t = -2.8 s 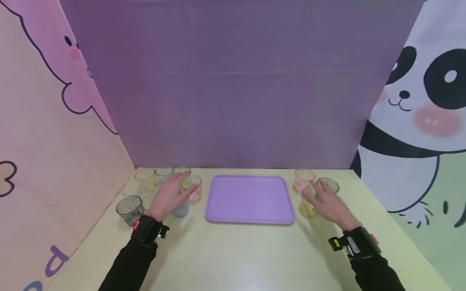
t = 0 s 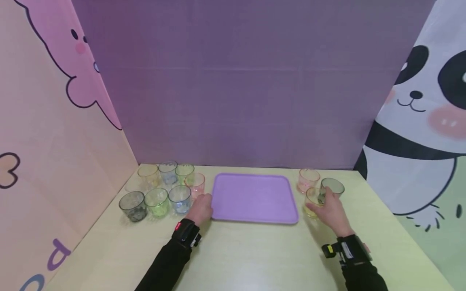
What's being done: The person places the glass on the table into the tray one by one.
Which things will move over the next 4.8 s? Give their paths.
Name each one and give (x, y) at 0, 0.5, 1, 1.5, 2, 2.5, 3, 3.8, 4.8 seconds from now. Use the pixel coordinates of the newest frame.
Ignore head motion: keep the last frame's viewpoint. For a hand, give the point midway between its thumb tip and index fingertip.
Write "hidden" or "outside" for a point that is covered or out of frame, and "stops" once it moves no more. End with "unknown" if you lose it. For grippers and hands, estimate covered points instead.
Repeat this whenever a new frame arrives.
yellow glass: (314, 203) (312, 201) (303, 192) (288, 184) (282, 179) stops
right hand: (317, 196) (313, 195) (304, 184) (288, 178) (281, 174) (282, 168) stops

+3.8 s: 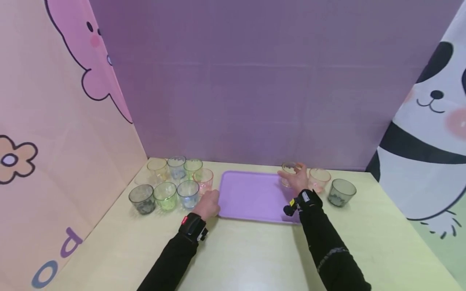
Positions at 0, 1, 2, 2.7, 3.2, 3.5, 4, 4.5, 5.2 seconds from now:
right hand: (290, 168) (290, 168) (292, 168) (295, 163) (301, 160) (305, 163) (314, 167) (334, 167) (351, 176)

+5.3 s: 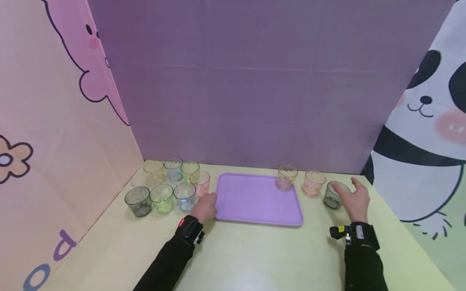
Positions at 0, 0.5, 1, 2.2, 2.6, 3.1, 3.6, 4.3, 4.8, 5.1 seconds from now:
dark gray glass: (336, 195) (335, 195) (337, 194) (319, 186) (315, 186) (308, 186) (299, 187) (292, 189) stops
right hand: (345, 180) (339, 188) (341, 185) (318, 176) (314, 175) (306, 176) (297, 178) (289, 183) stops

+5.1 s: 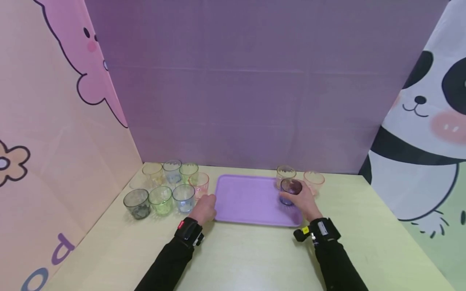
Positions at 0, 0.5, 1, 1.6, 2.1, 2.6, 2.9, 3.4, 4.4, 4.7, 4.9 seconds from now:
right hand: (288, 186) (288, 186) (290, 184) (296, 177) (315, 173) (326, 175) (323, 175) (317, 176) (314, 176) (316, 177) (319, 174)

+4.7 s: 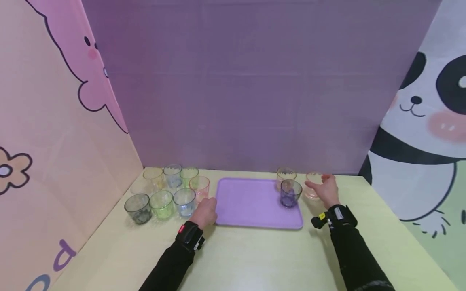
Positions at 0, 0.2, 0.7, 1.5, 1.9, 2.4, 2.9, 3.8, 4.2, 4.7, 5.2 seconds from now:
pink glass: (314, 185) (316, 183) (317, 184) (312, 190) (310, 191) (301, 195) (295, 201) (294, 211) stops
right hand: (316, 178) (319, 176) (319, 174) (311, 180) (310, 181) (301, 185) (295, 193) (292, 208) (293, 207) (297, 201) (308, 187)

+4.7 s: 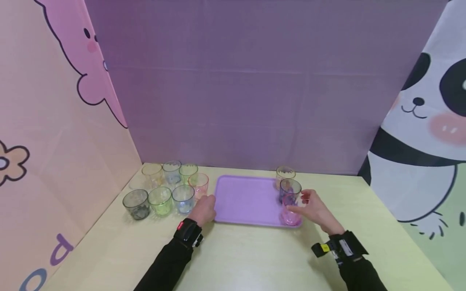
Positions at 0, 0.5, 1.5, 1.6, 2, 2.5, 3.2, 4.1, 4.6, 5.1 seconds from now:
pink glass: (199, 185) (199, 185) (199, 185) (199, 185) (199, 185) (199, 185) (201, 186) (204, 185) (228, 179) (251, 180)
left hand: (214, 210) (214, 210) (216, 204) (216, 204) (217, 195) (203, 179) (201, 180) (205, 180) (229, 175) (254, 174)
right hand: (295, 200) (307, 187) (302, 211) stops

